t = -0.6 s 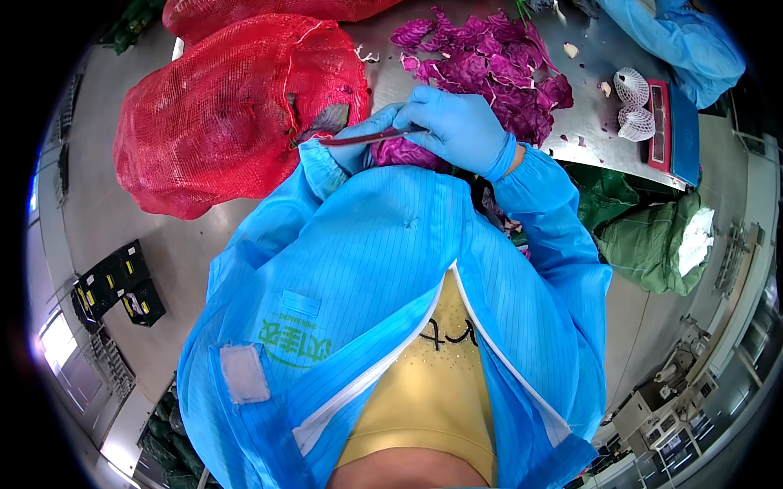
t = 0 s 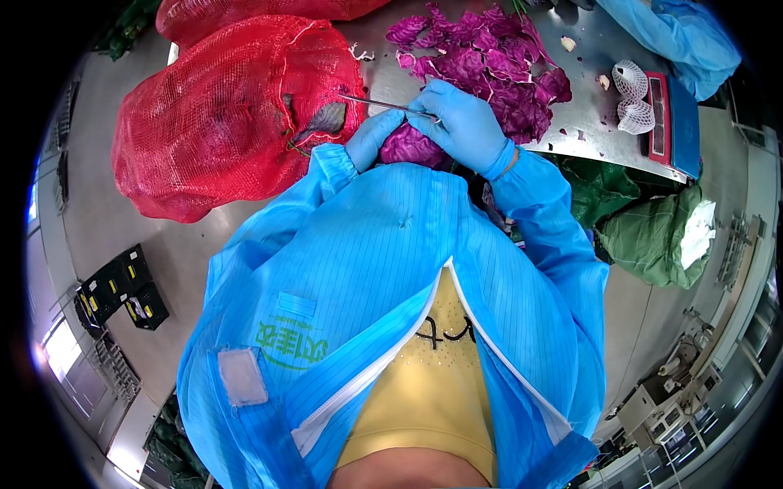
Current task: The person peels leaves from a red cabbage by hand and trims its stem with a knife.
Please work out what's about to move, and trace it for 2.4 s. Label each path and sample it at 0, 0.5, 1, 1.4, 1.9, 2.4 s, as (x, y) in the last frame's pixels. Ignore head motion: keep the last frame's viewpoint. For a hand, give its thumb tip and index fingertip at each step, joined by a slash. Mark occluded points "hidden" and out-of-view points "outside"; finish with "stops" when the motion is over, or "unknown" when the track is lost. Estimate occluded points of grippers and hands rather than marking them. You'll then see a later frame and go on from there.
red cabbage head: (411, 145) (421, 146) (423, 142) (422, 144) (429, 149) (432, 153)
curved knife: (388, 105) (386, 93) (449, 67) (494, 65) (438, 97) (415, 138)
left hand: (396, 112)/(421, 116) (405, 105)/(429, 114) (406, 105)/(431, 117) (408, 105)/(434, 113) (421, 116)/(442, 110) (429, 120)/(446, 114)
right hand: (415, 120)/(416, 109) (417, 122)/(416, 102) (434, 110)/(440, 104) (474, 103)/(478, 92) (449, 148)/(452, 121) (453, 144)/(454, 125)

